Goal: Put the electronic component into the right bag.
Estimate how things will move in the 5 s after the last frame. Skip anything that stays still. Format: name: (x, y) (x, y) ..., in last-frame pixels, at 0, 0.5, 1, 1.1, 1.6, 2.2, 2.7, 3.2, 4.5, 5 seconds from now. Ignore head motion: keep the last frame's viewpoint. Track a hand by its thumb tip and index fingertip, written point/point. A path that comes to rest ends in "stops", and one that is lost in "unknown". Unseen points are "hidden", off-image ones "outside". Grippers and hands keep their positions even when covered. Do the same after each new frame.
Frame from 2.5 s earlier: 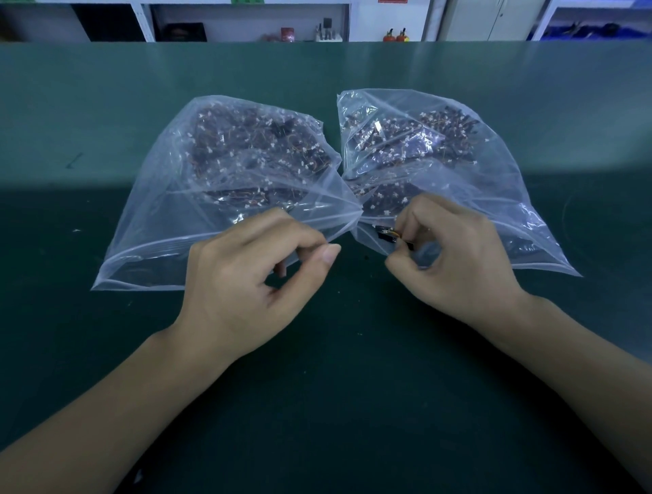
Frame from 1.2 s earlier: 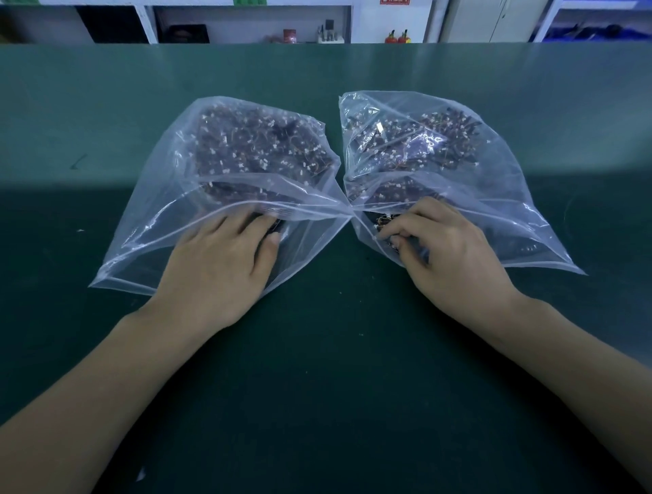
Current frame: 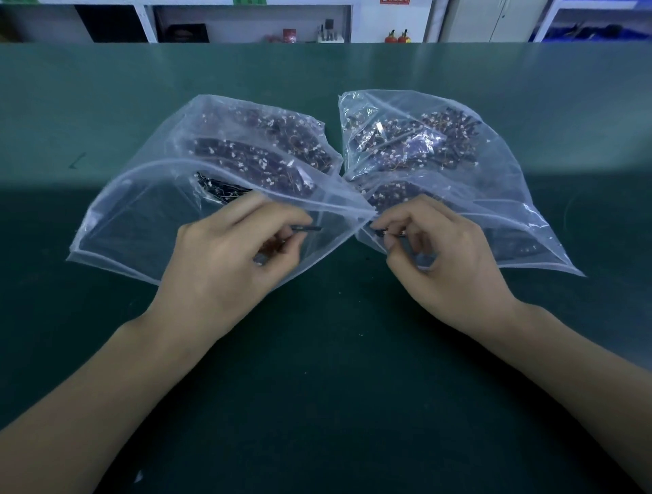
small black circuit strip with wire: (303, 228) (361, 263) (362, 264) (362, 260) (361, 261) (360, 262) (396, 233) hidden hidden hidden
right hand: (393, 243)/(381, 230) (377, 253)/(363, 229) (371, 257)/(370, 256) (373, 252)/(373, 249) (374, 254)/(372, 251) (371, 255)/(368, 254) (405, 236)/(411, 237) (401, 243)/(393, 240) (404, 234)/(382, 230) (403, 234)/(381, 233)

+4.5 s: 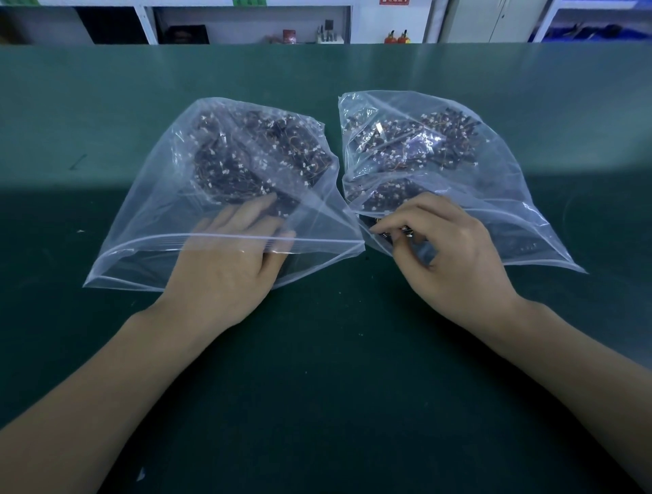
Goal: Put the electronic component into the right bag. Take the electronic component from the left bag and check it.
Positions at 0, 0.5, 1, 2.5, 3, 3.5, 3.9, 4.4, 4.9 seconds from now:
small black circuit strip with wire: hidden hidden hidden (315, 261) (305, 263) (301, 265) (350, 276) (353, 275) (354, 266)
left hand: (284, 233)/(278, 230) (277, 237)/(276, 232) (254, 235)/(255, 228) (337, 253)/(340, 234) (333, 250)/(335, 237) (332, 251)/(331, 252) (327, 250)/(325, 260) (328, 253)/(326, 262) (330, 244)/(325, 244)
right hand: (404, 234)/(382, 230) (403, 234)/(382, 233) (402, 234)/(380, 235) (378, 245)/(379, 249) (379, 241)/(375, 238) (374, 247)/(367, 241) (372, 248)/(367, 251) (368, 252)/(365, 255) (369, 251)/(363, 223)

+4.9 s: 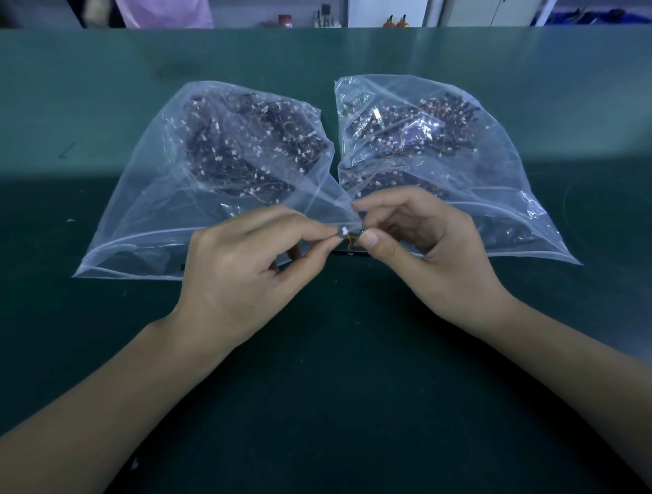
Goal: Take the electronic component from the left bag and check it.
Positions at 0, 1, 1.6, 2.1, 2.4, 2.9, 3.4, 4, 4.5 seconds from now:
small black circuit strip with wire: (347, 233) (350, 244) (382, 204) (404, 217) (408, 219) hidden hidden hidden hidden
small black circuit strip with wire: (349, 253) (345, 281) (348, 279) (343, 280) (347, 283) (359, 280) (356, 253) (353, 243) (353, 244)
left hand: (324, 230)/(320, 231) (323, 237)/(327, 241) (333, 244)/(326, 262) (339, 280)/(341, 275) (332, 282)/(344, 276) (341, 275)/(349, 275) (332, 242)/(318, 258) (337, 241)/(325, 242) (331, 239)/(324, 243)
right hand: (364, 237)/(359, 209) (359, 245)/(360, 241) (395, 214)/(392, 209) (417, 228)/(407, 214) (418, 232)/(404, 212) (419, 231)/(393, 224) (396, 231)/(376, 225) (370, 238)/(375, 236) (368, 237)/(374, 234)

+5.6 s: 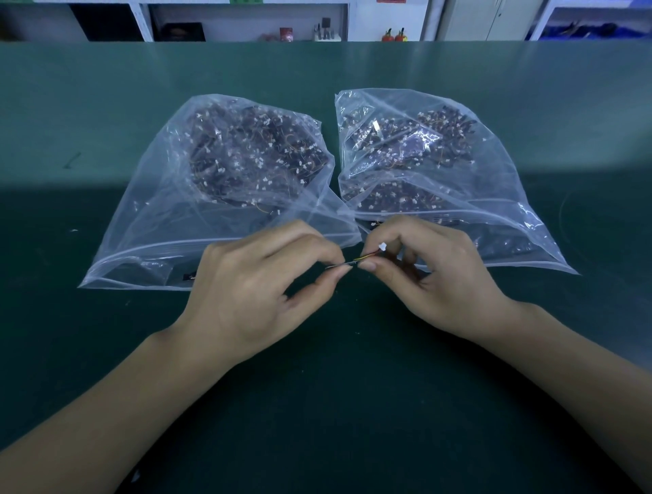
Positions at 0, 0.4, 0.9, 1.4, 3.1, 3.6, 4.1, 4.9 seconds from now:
small black circuit strip with wire: (354, 262) (355, 256) (403, 220) hidden hidden hidden hidden hidden
left hand: (332, 253)/(325, 261) (339, 258)/(329, 251) (318, 240)/(310, 263) (285, 212)/(272, 243) (285, 216)/(297, 208) unknown
right hand: (365, 254)/(371, 254) (369, 248)/(369, 249) (410, 222)/(421, 222) (403, 236)/(391, 233) (390, 240)/(368, 224) unknown

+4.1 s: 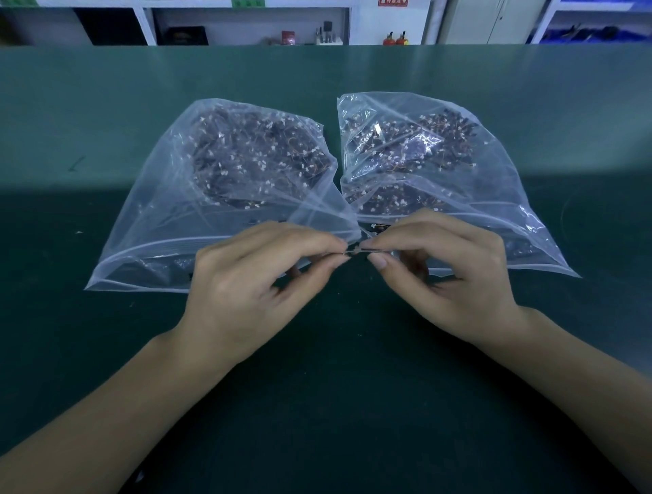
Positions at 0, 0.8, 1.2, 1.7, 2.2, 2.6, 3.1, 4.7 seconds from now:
small black circuit strip with wire: (359, 251) (357, 255) (358, 257) (395, 242) hidden hidden hidden hidden
left hand: (327, 241)/(327, 236) (327, 248)/(324, 253) (329, 250)/(327, 256) (333, 255)/(323, 245) (322, 236)/(270, 291) (282, 214)/(261, 250) (280, 243)/(283, 224) (345, 264)/(338, 249)
right hand: (379, 244)/(374, 238) (376, 249)/(368, 245) (374, 249)/(368, 247) (413, 235)/(410, 241) (400, 233)/(397, 234) (396, 231)/(383, 218) (399, 225)/(385, 221) (370, 255)/(365, 250)

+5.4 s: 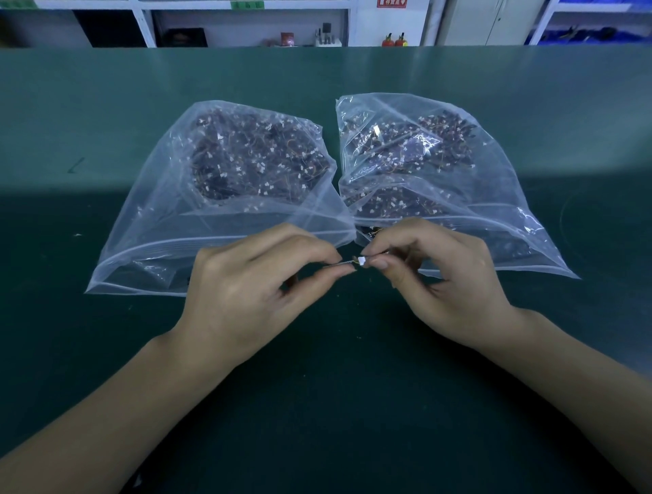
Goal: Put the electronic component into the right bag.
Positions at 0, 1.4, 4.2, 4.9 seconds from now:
small black circuit strip with wire: (359, 261) (378, 232) hidden hidden
left hand: (336, 253)/(322, 258) (317, 241)/(300, 273) (260, 237)/(261, 219) (276, 228)/(293, 230)
right hand: (377, 248)/(371, 248) (393, 231)/(400, 232) (391, 248)/(370, 242) (404, 246)/(381, 246)

